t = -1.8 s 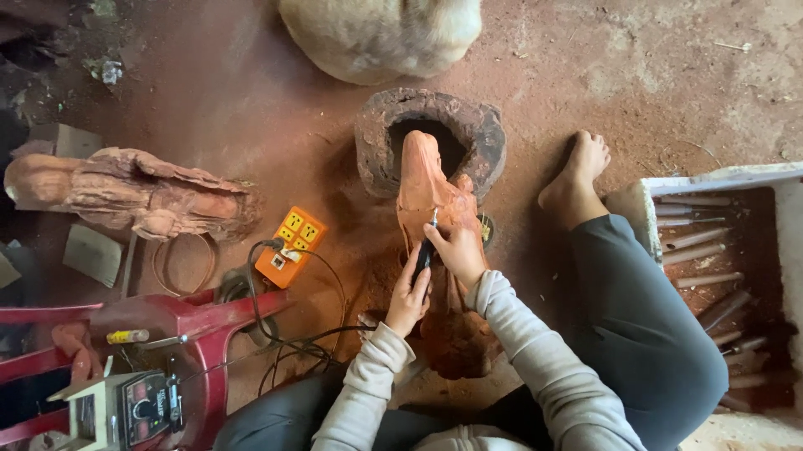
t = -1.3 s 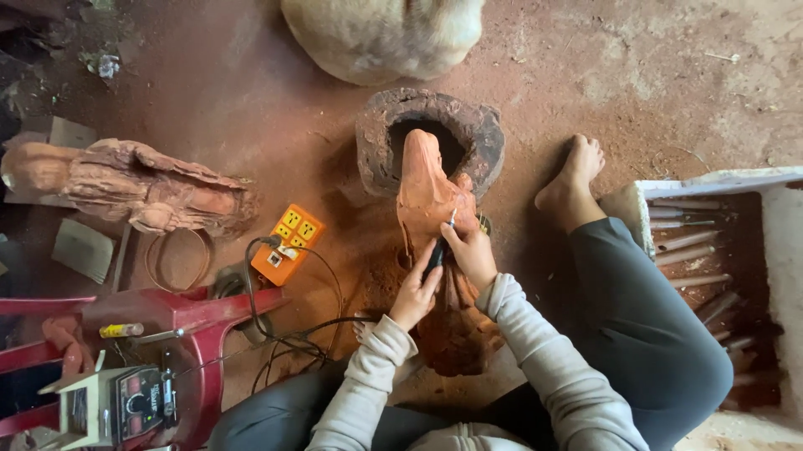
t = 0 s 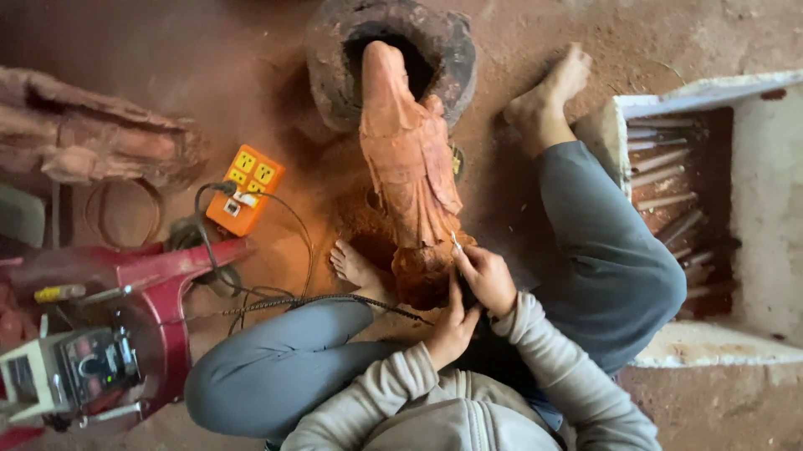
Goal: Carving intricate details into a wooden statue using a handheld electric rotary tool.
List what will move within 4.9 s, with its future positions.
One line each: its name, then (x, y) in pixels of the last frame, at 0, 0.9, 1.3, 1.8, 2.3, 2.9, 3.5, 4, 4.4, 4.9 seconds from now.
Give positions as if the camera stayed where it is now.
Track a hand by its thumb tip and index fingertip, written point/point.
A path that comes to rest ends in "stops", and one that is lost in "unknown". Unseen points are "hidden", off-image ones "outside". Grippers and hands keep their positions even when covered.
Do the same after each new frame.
black handheld rotary carving tool: (467, 282) (463, 248) (463, 246) (467, 247) (471, 243) stops
left hand: (479, 308)/(454, 269) (477, 266)/(454, 234) (486, 264)/(462, 234) (484, 264)/(466, 236) (485, 259)/(466, 232) (486, 259)/(463, 229) (487, 259)/(464, 228) (486, 261)/(457, 233) stops
right hand: (456, 253)/(463, 269) (448, 217)/(458, 228) (447, 221)/(459, 227) (449, 220)/(463, 228) (451, 214)/(466, 227) (453, 213)/(466, 223) stops

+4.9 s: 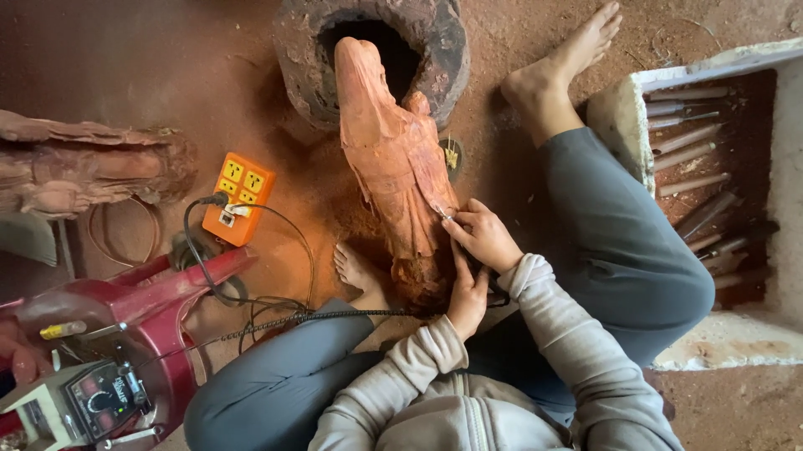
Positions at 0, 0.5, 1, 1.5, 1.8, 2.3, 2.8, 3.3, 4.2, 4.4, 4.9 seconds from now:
black handheld rotary carving tool: (473, 254) (474, 255) (473, 252) (472, 252) (475, 251) (479, 274) (474, 266) (478, 261) (493, 249) (493, 247) (498, 243)
left hand: (487, 269)/(454, 237) (490, 267)/(459, 237) (488, 272)/(455, 239) (486, 272)/(454, 243) (490, 267)/(458, 236) (495, 291)/(464, 253) (488, 280)/(458, 248) (488, 271)/(457, 242) (516, 249)/(514, 246) (518, 236)/(522, 239) (517, 241)/(518, 245)
right hand: (447, 224)/(458, 230) (450, 220)/(459, 229) (447, 224)/(457, 229) (444, 224)/(455, 228) (449, 219)/(457, 226) (458, 239)/(468, 249) (449, 233)/(462, 240) (450, 226)/(461, 234) (457, 226)/(477, 230) (454, 223)/(474, 227) (457, 219)/(469, 219)

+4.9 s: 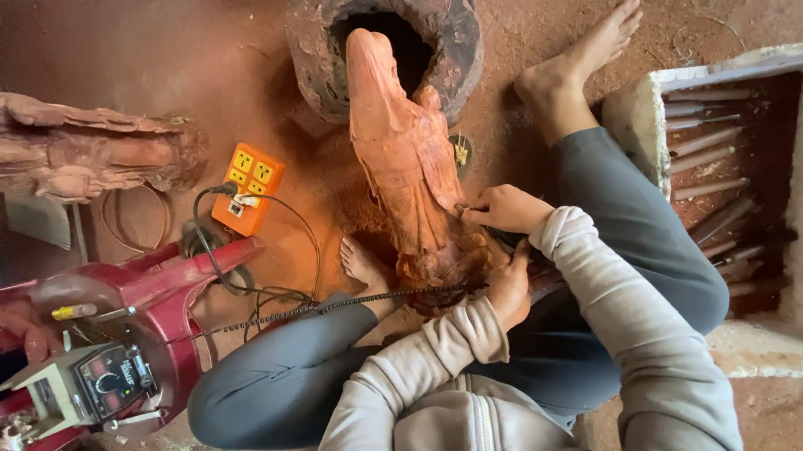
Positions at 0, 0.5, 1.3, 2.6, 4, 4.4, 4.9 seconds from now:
black handheld rotary carving tool: (506, 238) (502, 259) (489, 277) (414, 334) (421, 339) (410, 345) (410, 338)
left hand: (525, 235)/(526, 240) (524, 272)/(506, 259) (503, 286)/(479, 264) (411, 359)/(409, 321) (415, 357)/(420, 323) (404, 368)/(406, 331) (404, 362)/(410, 329)
right hand: (464, 213)/(477, 214) (468, 231)/(483, 234) (463, 242)/(477, 249) (427, 313)/(424, 329) (431, 313)/(431, 327) (422, 326)/(423, 337) (421, 316)/(422, 332)

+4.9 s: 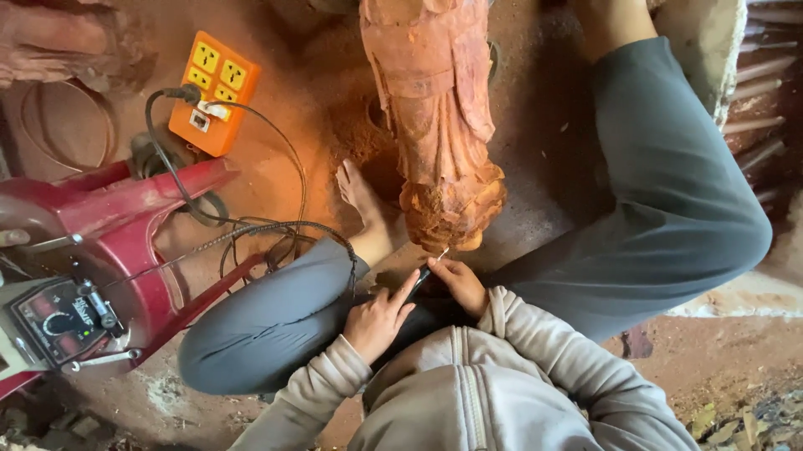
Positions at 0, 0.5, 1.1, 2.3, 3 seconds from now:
black handheld rotary carving tool: (415, 282) (426, 287) (433, 281) (445, 272) (443, 273)
left hand: (411, 307)/(418, 273) (419, 314)/(425, 278) (431, 305)/(435, 266) (446, 303)/(441, 262) (444, 304)/(436, 263)
right hand: (426, 258)/(425, 274) (436, 263)/(434, 276) (439, 251)/(432, 271) (454, 247)/(450, 267) (453, 248)/(443, 262)

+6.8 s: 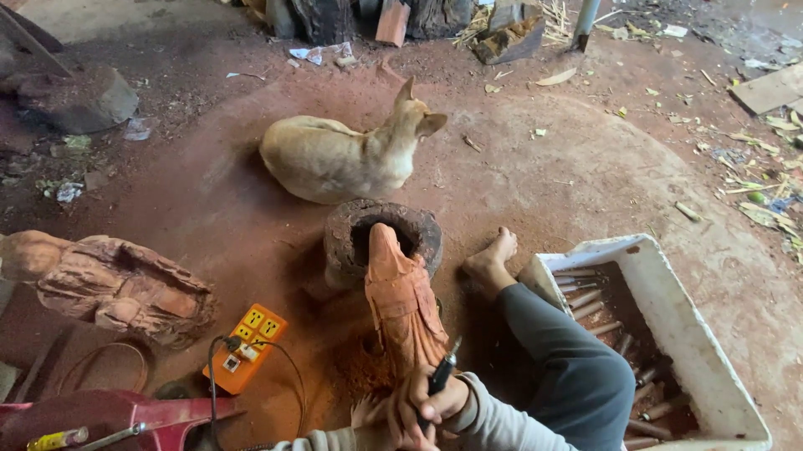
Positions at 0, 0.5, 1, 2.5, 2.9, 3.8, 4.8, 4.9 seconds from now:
black handheld rotary carving tool: (438, 380) (418, 367) (406, 366) (401, 363) (401, 359) (418, 406) (499, 390) (497, 385)
right hand: (426, 409)/(439, 415) (398, 376)/(417, 391) (427, 327)/(411, 322) (443, 318)/(427, 321) (443, 313)/(427, 317) (422, 422)/(391, 429) (490, 354)/(475, 353) (488, 352)/(475, 348)

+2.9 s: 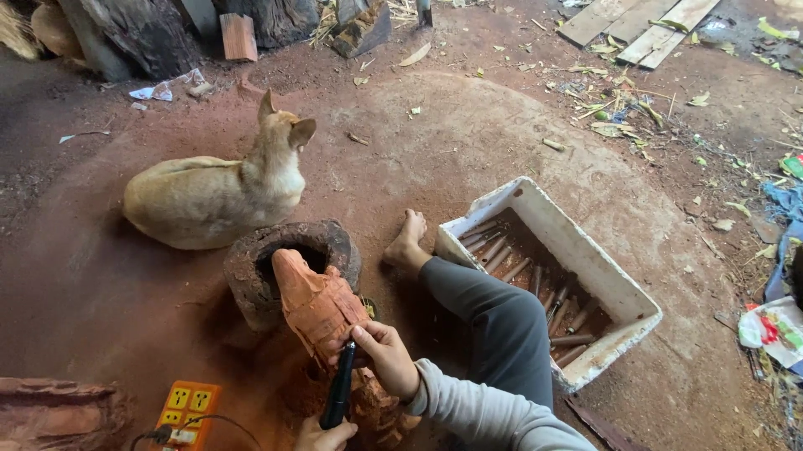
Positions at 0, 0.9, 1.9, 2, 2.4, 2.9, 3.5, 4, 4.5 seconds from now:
black handheld rotary carving tool: (340, 386) (358, 433) (442, 375) (440, 370) (417, 338) (397, 341) (393, 357) (393, 354) (398, 351)
orange wooden statue of a veiled figure: (334, 327) (334, 327) (334, 327) (334, 327) (336, 329) (333, 331) (326, 345) (331, 343) (333, 343)
left hand: (351, 428)/(343, 431) outside outside/(314, 438) (329, 440)/(313, 420) (324, 355)/(312, 372) (318, 347)/(321, 365) (309, 356)/(316, 367) (311, 357)/(317, 369) (314, 365)/(308, 372)
right hand: (357, 328)/(343, 338) outside (423, 345)/(411, 348) (422, 342)/(410, 343) (398, 325)/(398, 322) (380, 337)/(382, 329) (377, 353)/(375, 331) (376, 345)/(374, 328) (371, 342)/(378, 342)

